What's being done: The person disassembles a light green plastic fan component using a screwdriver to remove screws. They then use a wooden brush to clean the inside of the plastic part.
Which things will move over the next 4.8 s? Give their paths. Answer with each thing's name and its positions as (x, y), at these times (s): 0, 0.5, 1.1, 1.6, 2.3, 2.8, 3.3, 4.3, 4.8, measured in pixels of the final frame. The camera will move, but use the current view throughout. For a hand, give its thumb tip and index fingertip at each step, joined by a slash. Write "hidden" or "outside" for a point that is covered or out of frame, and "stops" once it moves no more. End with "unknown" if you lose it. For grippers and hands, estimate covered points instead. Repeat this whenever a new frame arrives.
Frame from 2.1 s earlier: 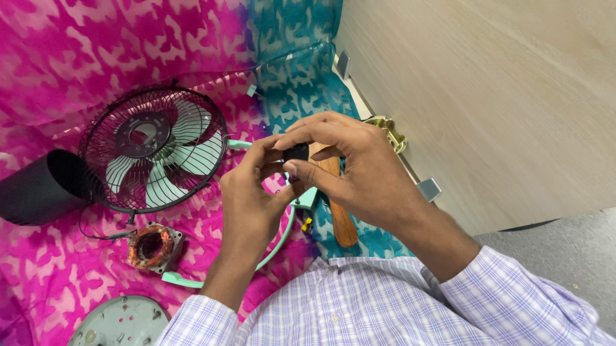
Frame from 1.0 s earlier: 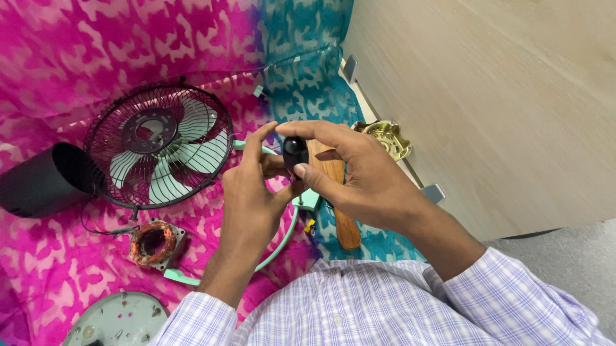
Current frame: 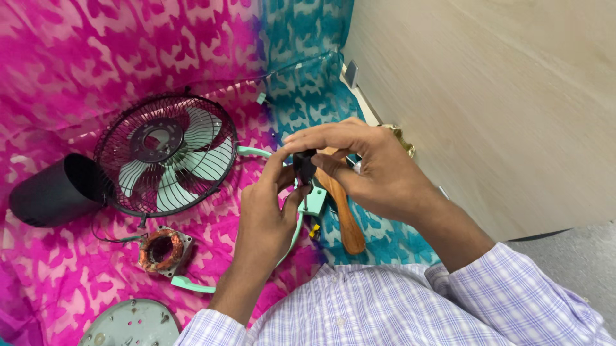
black-handled screwdriver: (304, 167) (301, 168) (316, 168) (335, 169) (356, 158) (293, 249) stops
curved light green plastic bracket: (299, 213) (292, 201) (304, 213) (303, 204) (276, 190) (222, 173) (260, 184) (248, 177) (271, 171)
light green plastic clamp half: (314, 201) (313, 201) (316, 202) (316, 201) (303, 164) (237, 131) (286, 142) (278, 172) hidden
light green plastic clamp half: hidden hidden hidden hidden (284, 156) (208, 131) (260, 139) (244, 140) (273, 130)
left hand: (304, 192)/(294, 145) (311, 191)/(301, 148) (311, 186)/(300, 137) (318, 206)/(296, 165) (283, 191)/(267, 166) (232, 160)/(224, 156) (272, 169)/(257, 164) (256, 167)/(242, 166) (278, 155)/(267, 163)
right hand: (312, 164)/(287, 149) (307, 169)/(281, 148) (319, 166)/(295, 137) (321, 162)/(323, 140) (382, 156)/(382, 155) (326, 173)/(337, 157) (290, 145)/(289, 129) (298, 165)/(295, 152) (287, 144)/(271, 164)

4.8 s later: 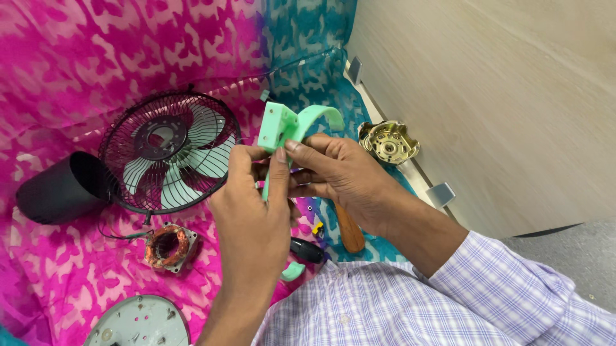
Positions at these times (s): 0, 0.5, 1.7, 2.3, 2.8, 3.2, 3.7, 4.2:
curved light green plastic bracket: (273, 168) (293, 162) (294, 184) (296, 156) (263, 204) stops
light green plastic clamp half: (276, 126) (278, 118) (245, 144) (238, 152) (252, 187) (296, 178) (290, 196) (270, 165)
left hand: (282, 152)/(271, 159) (281, 145)/(276, 152) (267, 115)/(259, 143) (202, 128)/(246, 137) (219, 173)/(252, 175) (255, 192)/(272, 191) (255, 216)/(262, 212) (273, 199)/(288, 198)
right hand: (290, 140)/(275, 160) (295, 134)/(279, 166) (284, 158)/(288, 179) (293, 155)/(289, 157) (277, 188)/(266, 161) (296, 201)/(300, 162) (294, 195)/(301, 190) (294, 198)/(290, 215)

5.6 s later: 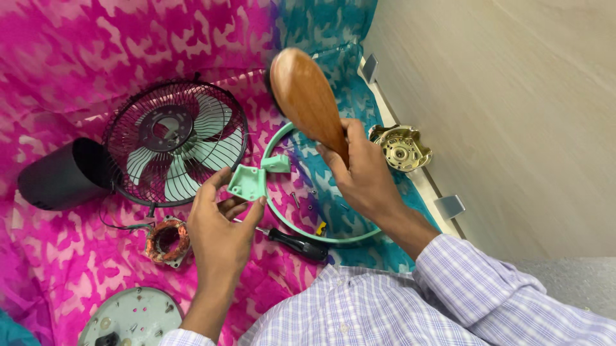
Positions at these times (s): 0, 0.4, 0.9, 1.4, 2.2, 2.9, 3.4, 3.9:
light green plastic clamp half: (247, 183) (284, 165) (269, 166) (247, 154) (258, 142) (270, 128) (293, 125) (310, 136)
wooden brush with black bristles: (310, 108) (308, 134) (279, 138) (283, 148) (304, 160) (323, 159) (345, 109) (347, 97)
left hand: (261, 200)/(229, 170) (296, 185)/(267, 139) (255, 162)/(267, 152) (218, 142)/(237, 131) (238, 145)/(241, 131) (266, 135)/(259, 113) (259, 117)/(285, 120) (276, 132)/(298, 121)
right hand: (321, 146)/(331, 135) (300, 161)/(301, 182) (301, 162)/(295, 124) (298, 169)/(288, 138) (303, 178)/(303, 148) (330, 155)/(324, 185) (345, 133)/(347, 107) (344, 127)/(355, 90)

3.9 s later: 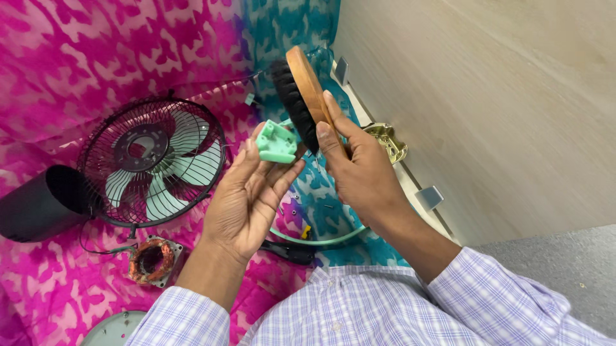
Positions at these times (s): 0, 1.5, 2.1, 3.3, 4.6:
light green plastic clamp half: (276, 142) (232, 153) (228, 156) (250, 160) (318, 149)
wooden brush with black bristles: (305, 101) (280, 171) (277, 150) (278, 117) (367, 100)
left hand: (248, 141)/(271, 128) (231, 178)/(226, 132) (222, 164)/(223, 148) (245, 158)/(237, 147) (278, 182)/(257, 162)
right hand: (316, 130)/(324, 93) (305, 161)/(320, 185) (288, 156)/(273, 155) (300, 147)/(297, 108) (358, 121)/(357, 131)

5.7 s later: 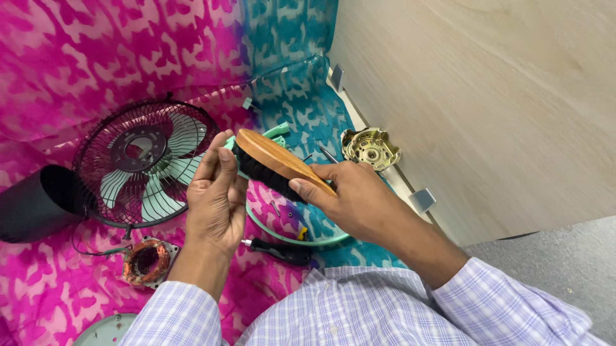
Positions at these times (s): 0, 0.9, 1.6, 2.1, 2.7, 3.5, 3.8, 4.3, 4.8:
light green plastic clamp half: (233, 152) (237, 158) (206, 172) (272, 191) (289, 194) (262, 177) (304, 201) (319, 170) (317, 146)
wooden brush with black bristles: (275, 165) (282, 166) (248, 174) (263, 147) (293, 144) (271, 150) (324, 143) (326, 123) (324, 131)
left hand: (230, 153)/(229, 134) (226, 153)/(221, 136) (185, 145)/(215, 144) (252, 161)/(276, 160) (269, 173)/(296, 172) (258, 173)/(252, 159) (296, 202)/(295, 191) (292, 209)/(290, 201) (302, 182)/(293, 167)
right hand: (293, 186)/(299, 178) (292, 192)/(313, 191) (283, 192)/(274, 196) (291, 185)/(280, 140) (309, 167)/(304, 129) (295, 179)/(288, 138) (322, 158)/(341, 143) (313, 168)/(328, 162) (328, 162)/(325, 165)

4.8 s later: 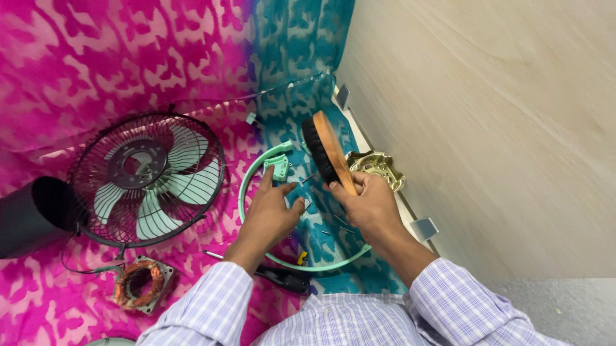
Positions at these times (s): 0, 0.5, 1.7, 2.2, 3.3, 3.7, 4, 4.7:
curved light green plastic bracket: (243, 216) (243, 216) (270, 248) (251, 232) (256, 193) (259, 183) (262, 188) (246, 178)
light green plastic clamp half: (321, 169) (320, 146) stops
wooden brush with black bristles: (327, 152) (347, 158) (303, 171) (347, 141) (339, 139) (291, 150) (345, 148) (264, 150)
left hand: (302, 201)/(294, 184) (299, 182)/(287, 160) (284, 219)/(286, 220) (262, 206)/(273, 213) (251, 177)/(269, 176) (253, 168)/(270, 187) (260, 165)/(277, 162) (214, 149)/(229, 130)
right hand: (331, 184)/(327, 185) (349, 191)/(344, 188) (325, 202)/(308, 173) (354, 180)/(353, 146) (349, 156)/(346, 138) (333, 173)/(318, 145) (357, 160)/(346, 163) (301, 187)/(297, 138)

